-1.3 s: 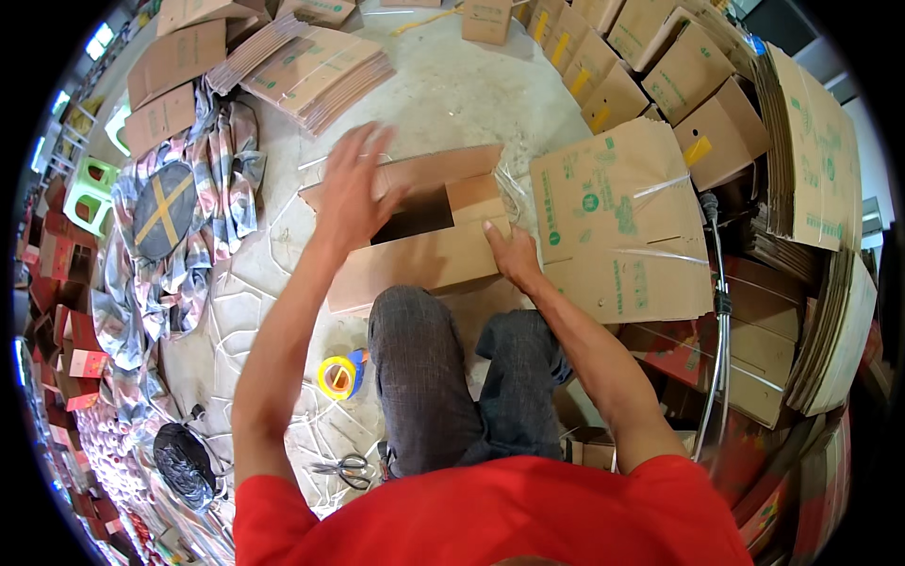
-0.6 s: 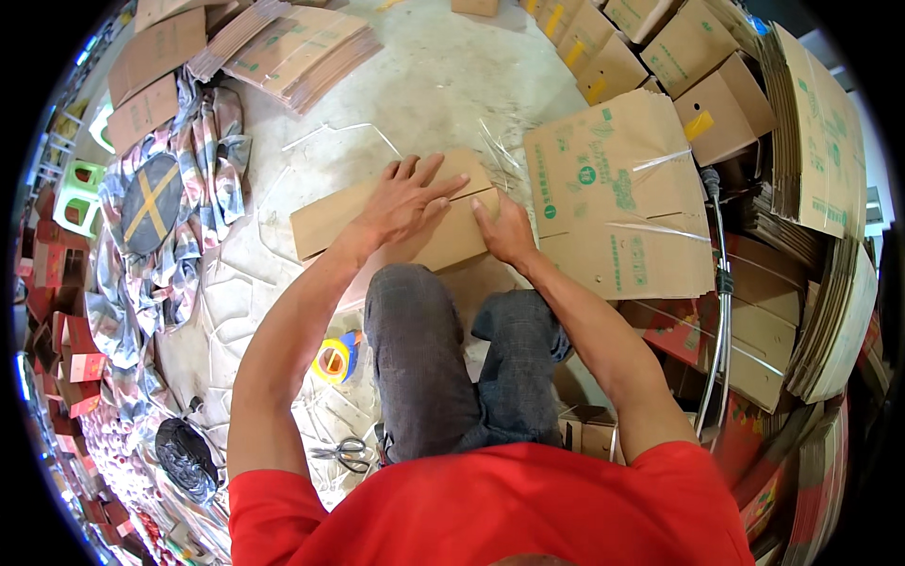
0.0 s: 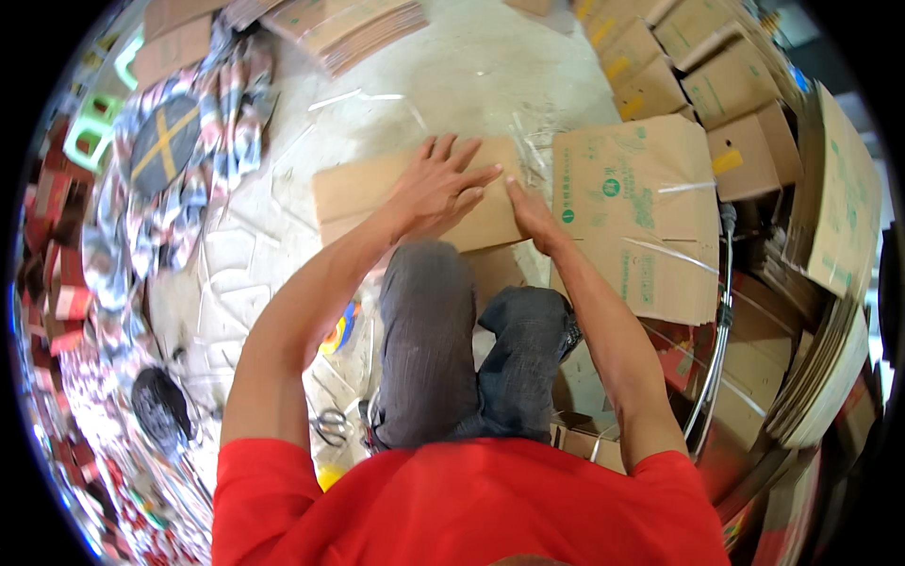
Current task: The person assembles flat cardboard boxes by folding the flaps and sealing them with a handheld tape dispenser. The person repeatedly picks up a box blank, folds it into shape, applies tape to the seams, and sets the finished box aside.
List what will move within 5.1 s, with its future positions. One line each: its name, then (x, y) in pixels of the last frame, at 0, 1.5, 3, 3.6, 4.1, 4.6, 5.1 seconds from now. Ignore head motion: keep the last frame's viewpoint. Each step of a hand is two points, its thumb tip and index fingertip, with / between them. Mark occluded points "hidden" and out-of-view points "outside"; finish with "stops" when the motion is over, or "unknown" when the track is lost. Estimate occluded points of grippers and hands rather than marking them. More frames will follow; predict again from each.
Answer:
brown cardboard box with green print: (417, 201) (405, 197) (386, 225) (386, 225) (386, 225) (404, 230) (434, 203)
blue and orange tape dispenser: (339, 328) (373, 198) (431, 170) (448, 185) (453, 189) (450, 189) (443, 195)
left hand: (482, 192)/(498, 166) (379, 229)/(362, 177) (433, 188)/(437, 126) (436, 201)/(468, 159) (444, 197)/(467, 166) (448, 195)/(476, 162) (440, 204)/(467, 169)
right hand: (514, 178)/(507, 180) (482, 169)/(478, 176) (466, 159)/(467, 182) (563, 167)/(569, 185) (525, 194)/(526, 205) (468, 206)/(462, 216) (496, 145)/(478, 117)

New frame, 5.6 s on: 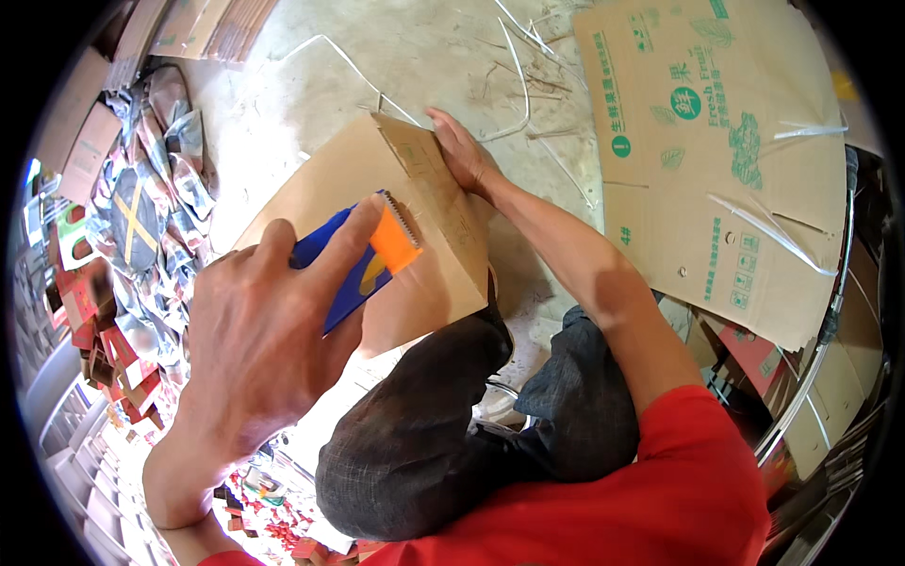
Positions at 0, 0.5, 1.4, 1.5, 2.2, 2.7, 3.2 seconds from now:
brown cardboard box with green print: (382, 233) (337, 264) (333, 249) (328, 250) (380, 207) (393, 205) (387, 203)
blue and orange tape dispenser: (358, 258) (306, 321) (213, 400) (214, 409) (255, 386) (306, 317) (284, 307)
left hand: (342, 308)/(367, 211) (356, 254)/(359, 236) (230, 351)/(234, 335) (229, 357)/(233, 339) (308, 335)/(270, 315) (345, 293)/(333, 265) (344, 273)/(341, 262)
right hand: (432, 121)/(423, 109) (445, 156)/(452, 179) (440, 145)/(469, 159) (441, 142)/(469, 154) (514, 71)/(521, 85) (537, 72)/(538, 82) (520, 68)/(522, 83)

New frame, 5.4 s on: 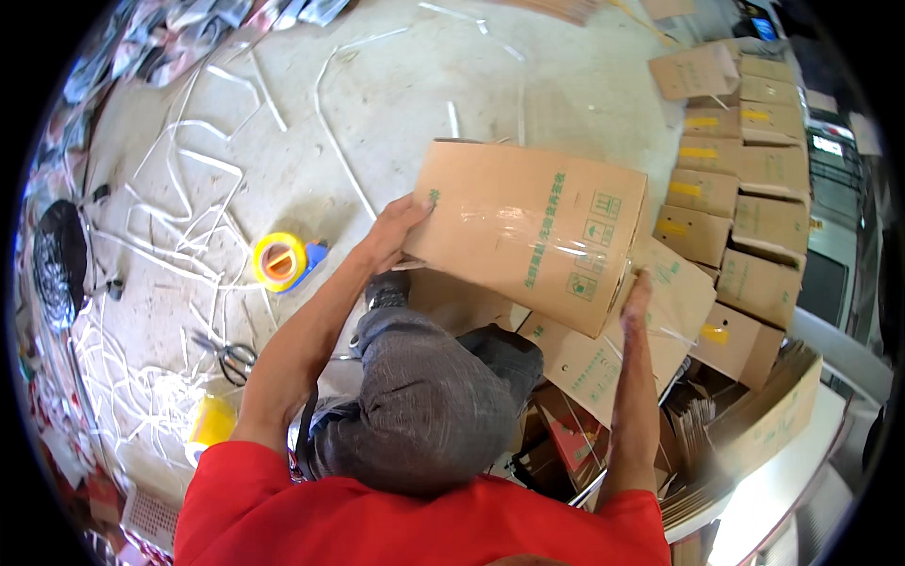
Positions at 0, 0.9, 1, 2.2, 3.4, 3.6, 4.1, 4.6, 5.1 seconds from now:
brown cardboard box with green print: (530, 231) hidden (808, 165) stops
brown cardboard box with green print: (629, 333) (626, 314) (624, 326) (626, 316) (620, 319) (631, 317) (617, 281) (488, 226) (505, 236)
left hand: (432, 205)/(440, 196) (813, 184)/(853, 156) (600, 240)/(630, 214) (356, 294)/(361, 282) (341, 309)/(347, 294) (351, 297)/(354, 277) (366, 264)/(365, 241) (466, 78)/(391, 19) (462, 101)/(392, 40)
right hand: (644, 271)/(631, 261) (638, 379)/(660, 383) (627, 379)/(646, 381) (631, 353)/(650, 350) (626, 367)/(635, 372) (638, 362)/(660, 367) (622, 345)/(629, 345) (555, 335)/(562, 323) (587, 315)/(569, 303)

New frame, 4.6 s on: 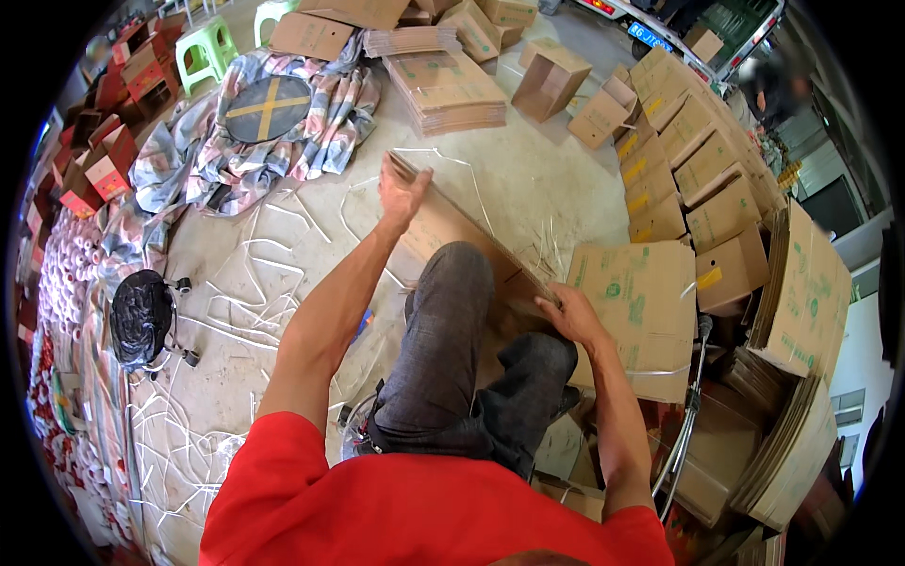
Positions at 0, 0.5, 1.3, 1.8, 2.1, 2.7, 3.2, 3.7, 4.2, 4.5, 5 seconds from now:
brown cardboard box with green print: (474, 255) (488, 258) (481, 272) (488, 258) (484, 252) (491, 228) (498, 227) (498, 223) (489, 226) (495, 223) (484, 231)
left hand: (429, 171)/(387, 154) (430, 182)/(390, 164) (396, 226)/(381, 220) (405, 232)/(390, 239) (402, 228)/(386, 227) (417, 177)/(415, 171) (476, 233)/(459, 226) (487, 220)/(465, 202) (424, 179)/(415, 170) (437, 216)/(429, 201) (423, 220)/(406, 191)
right hand: (540, 301)/(545, 296) (562, 285)/(555, 296) (572, 284)/(591, 294) (580, 257)/(584, 263) (558, 248)/(558, 254) (565, 256)/(575, 246) (537, 247)/(536, 240) (583, 239)/(571, 238) (544, 254)/(550, 248) (552, 255)/(555, 248) (540, 258)/(542, 255)

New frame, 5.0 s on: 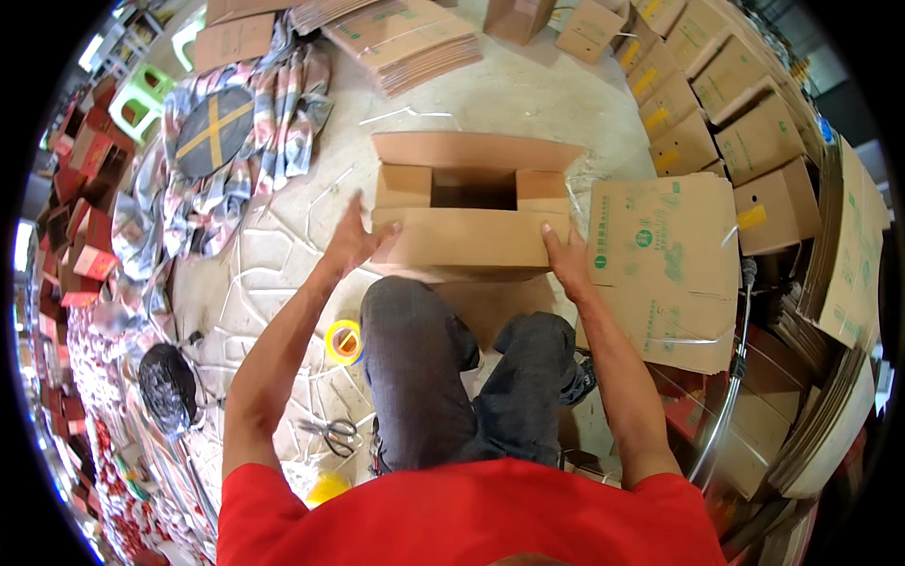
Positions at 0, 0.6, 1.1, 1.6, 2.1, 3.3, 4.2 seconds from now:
brown cardboard box with green print: (474, 209) (471, 233) (464, 221) (465, 225) (474, 219) (460, 214) (428, 241)
blue and orange tape dispenser: (345, 341) (345, 341) (345, 341) (345, 341) hidden (400, 211) (491, 190)
left hand: (396, 216)/(369, 185) (526, 192)/(546, 172) (518, 210)/(539, 193) (517, 210)/(538, 194) (477, 197)/(479, 168) (410, 240)/(392, 194) (489, 207)/(493, 164)
right hand: (548, 228)/(551, 218) (546, 234)/(553, 221) (544, 233)/(565, 210) (546, 234)/(564, 213) (558, 203)/(553, 212) (535, 197)/(532, 204) (539, 176)/(512, 201)

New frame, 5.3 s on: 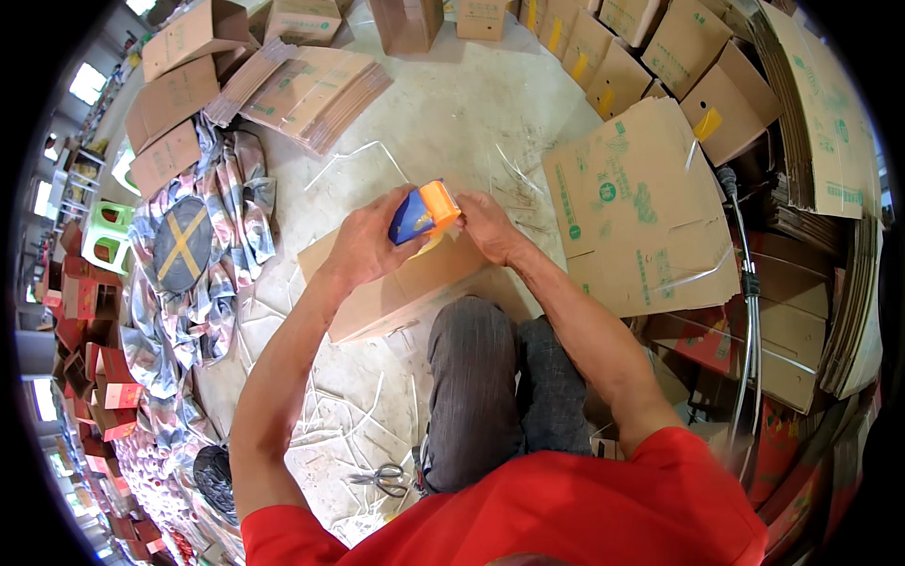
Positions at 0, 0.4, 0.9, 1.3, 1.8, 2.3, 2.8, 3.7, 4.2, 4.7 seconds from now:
brown cardboard box with green print: (396, 280) (396, 280) (396, 280) (396, 280) (413, 279) (421, 257) (408, 276) (401, 272) (401, 254) (427, 242)
blue and orange tape dispenser: (423, 215) (434, 219) (436, 231) (438, 232) (431, 236) (429, 237) (439, 239) (429, 231) (295, 303) (346, 304)
left hand: (426, 236)/(415, 188) (423, 243)/(440, 190) (425, 242)/(446, 200) (432, 237)/(449, 202) (432, 236)/(453, 201) (431, 239)/(454, 201) (435, 237)/(450, 207) (428, 228)/(431, 219) (304, 297)/(314, 287) (341, 328)/(336, 283)
right hand: (455, 192)/(452, 217) (467, 197)/(465, 213) (544, 175)/(552, 191) (521, 207)/(525, 220) (472, 238)/(470, 248) (459, 178)/(438, 171) (466, 219)/(470, 209) (470, 199)/(477, 217) (476, 193)/(480, 211) (505, 168)/(508, 186)

